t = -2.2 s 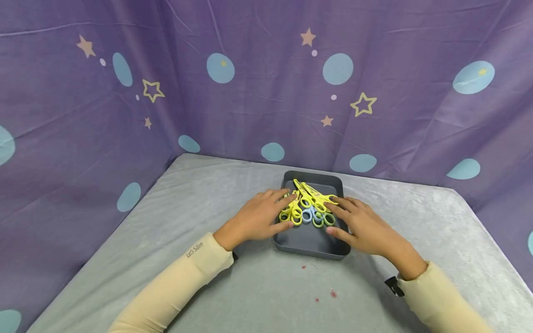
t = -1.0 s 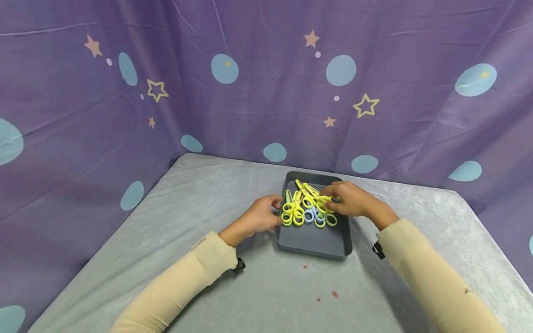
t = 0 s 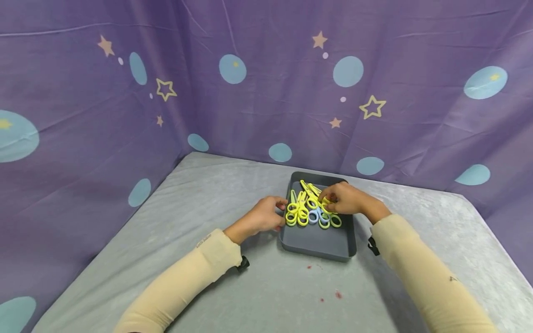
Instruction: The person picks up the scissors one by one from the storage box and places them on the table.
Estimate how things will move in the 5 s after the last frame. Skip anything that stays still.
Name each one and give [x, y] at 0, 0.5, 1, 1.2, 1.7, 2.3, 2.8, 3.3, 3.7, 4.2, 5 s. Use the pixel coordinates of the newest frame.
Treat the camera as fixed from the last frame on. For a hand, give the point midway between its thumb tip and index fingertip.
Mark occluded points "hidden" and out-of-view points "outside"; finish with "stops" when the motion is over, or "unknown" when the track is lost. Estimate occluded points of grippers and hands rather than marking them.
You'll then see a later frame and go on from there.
yellow craft scissors: [322, 197] [322, 197] [324, 194] [324, 191] [336, 184] [363, 179] [372, 186] [369, 193] stops
right hand: [316, 205] [317, 206] [317, 202] [318, 200] [330, 195] [354, 188] [362, 192] [358, 198] stops

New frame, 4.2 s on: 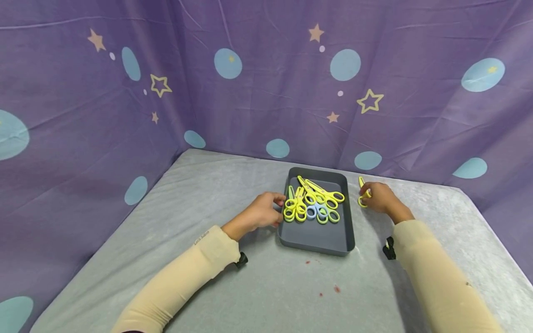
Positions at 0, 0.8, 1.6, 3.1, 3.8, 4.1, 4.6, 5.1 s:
right hand: [355, 197] [356, 197] [349, 187] [311, 190] [304, 192] [301, 195] stops

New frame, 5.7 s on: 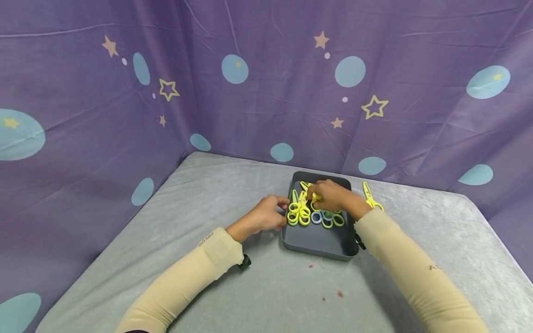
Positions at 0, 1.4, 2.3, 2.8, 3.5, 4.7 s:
yellow craft scissors: [313, 195] [325, 183] [360, 181] [384, 183] [396, 193] [394, 204]
right hand: [305, 203] [318, 192] [350, 188] [371, 189] [382, 199] [382, 210]

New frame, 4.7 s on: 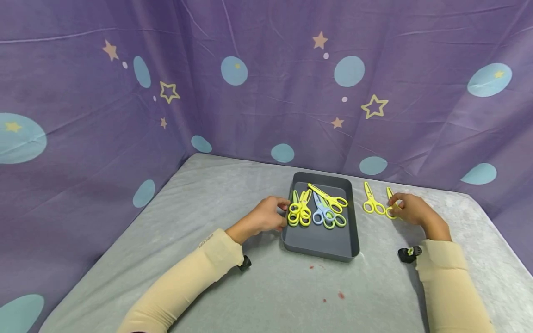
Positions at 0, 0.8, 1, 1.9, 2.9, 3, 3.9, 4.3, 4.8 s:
right hand: [383, 210] [378, 199] [373, 195] [338, 195] [318, 206] [317, 206] [308, 213] stops

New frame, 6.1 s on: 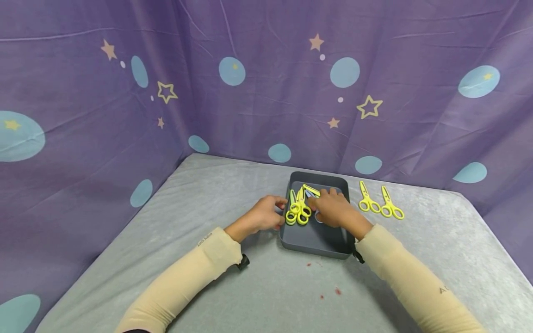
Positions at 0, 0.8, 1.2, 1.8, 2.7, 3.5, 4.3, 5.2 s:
light blue craft scissors: [316, 203] [320, 190] [328, 186] [351, 182] [388, 188] [405, 193] [410, 198] [405, 205]
right hand: [311, 214] [315, 202] [322, 199] [346, 195] [380, 199] [396, 204] [404, 210] [402, 213]

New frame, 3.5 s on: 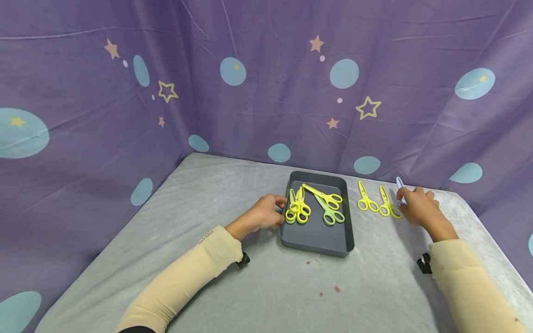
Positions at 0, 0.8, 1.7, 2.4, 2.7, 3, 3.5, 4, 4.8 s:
light blue craft scissors: [403, 192] [408, 197] [403, 203] stops
right hand: [394, 204] [402, 209] [400, 213] [394, 206] [383, 202] [371, 198] [352, 196] [335, 199] [319, 210]

